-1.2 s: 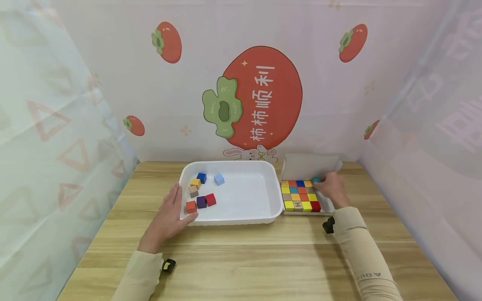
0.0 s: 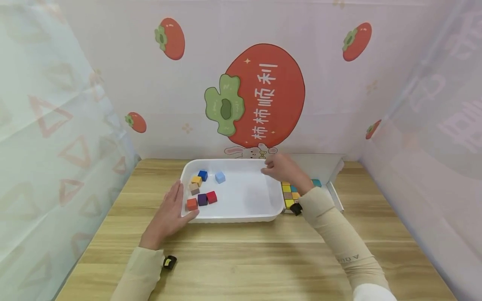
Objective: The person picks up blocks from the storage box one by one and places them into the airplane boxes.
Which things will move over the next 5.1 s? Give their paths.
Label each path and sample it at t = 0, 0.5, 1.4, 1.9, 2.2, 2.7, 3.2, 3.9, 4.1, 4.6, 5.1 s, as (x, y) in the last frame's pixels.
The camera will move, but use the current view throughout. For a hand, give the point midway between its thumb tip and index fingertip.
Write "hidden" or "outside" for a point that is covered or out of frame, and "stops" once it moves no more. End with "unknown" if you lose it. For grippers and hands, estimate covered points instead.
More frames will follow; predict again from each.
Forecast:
light blue block: (220, 177) (220, 177) (219, 177) (224, 169) (236, 169) (264, 177) (300, 181) (323, 189) (322, 191) stops
right hand: (263, 170) (231, 168) (218, 179) (222, 172) (233, 172) (262, 181) (298, 186) (323, 194) stops

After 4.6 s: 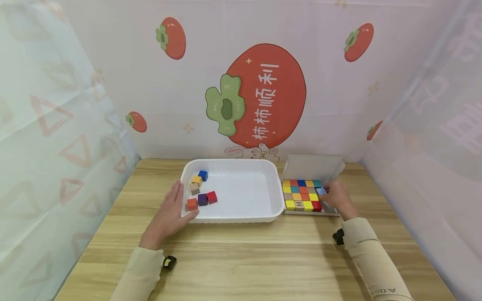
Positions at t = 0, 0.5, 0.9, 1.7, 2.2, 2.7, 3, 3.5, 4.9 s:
red block: (212, 197) (212, 197) (212, 197) (212, 197) (212, 197) (212, 196) (211, 196) (225, 193) (326, 196)
right hand: (323, 196) (323, 195) (318, 189) (246, 194) (220, 199) (211, 198) (211, 198) (225, 195) (329, 198)

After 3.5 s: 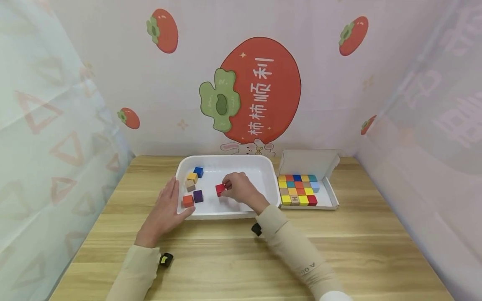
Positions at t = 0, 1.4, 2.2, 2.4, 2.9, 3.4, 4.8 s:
red block: (221, 190) (321, 191) (318, 192) stops
right hand: (220, 192) (324, 193) (321, 195) (320, 195) (320, 187) (283, 188) (202, 198)

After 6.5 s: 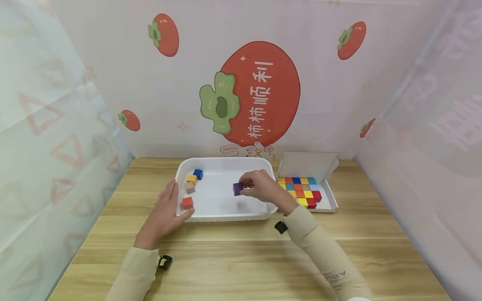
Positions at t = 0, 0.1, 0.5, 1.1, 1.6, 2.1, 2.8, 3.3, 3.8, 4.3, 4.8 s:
purple block: (238, 189) (245, 189) (275, 190) (316, 195) (322, 201) stops
right hand: (239, 191) (246, 192) (277, 193) (320, 197) (325, 203) (324, 205) (307, 193) (262, 196) (219, 199) (198, 202) (187, 204)

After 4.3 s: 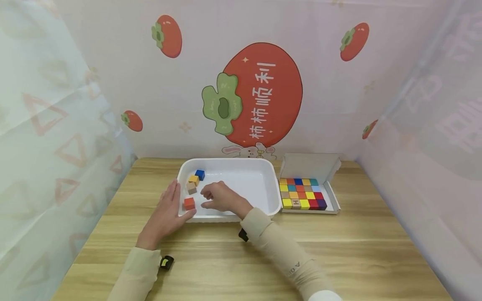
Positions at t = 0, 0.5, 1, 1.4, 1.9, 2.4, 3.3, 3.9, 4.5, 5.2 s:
orange block: (189, 203) (189, 203) (202, 196) (233, 193) (282, 193) (317, 189) (324, 182) stops
right hand: (200, 203) (189, 205) (201, 198) (233, 196) (283, 195) (320, 191) (326, 187) (325, 189) (313, 187) (239, 170)

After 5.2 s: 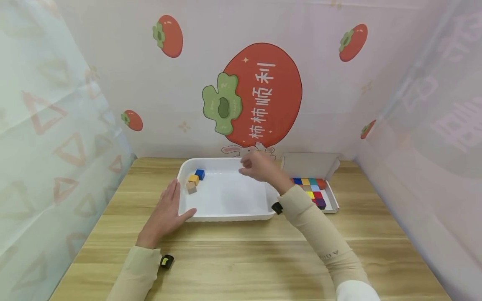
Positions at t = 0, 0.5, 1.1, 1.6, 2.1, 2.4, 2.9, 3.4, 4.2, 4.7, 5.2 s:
dark blue block: (200, 174) (200, 174) (199, 173) (201, 171) (210, 161) (226, 162) (258, 170) (293, 179) (326, 186) stops
right hand: (239, 169) (210, 168) (202, 176) (203, 174) (211, 163) (226, 164) (261, 173) (296, 183) (329, 191) (327, 193) (325, 194)

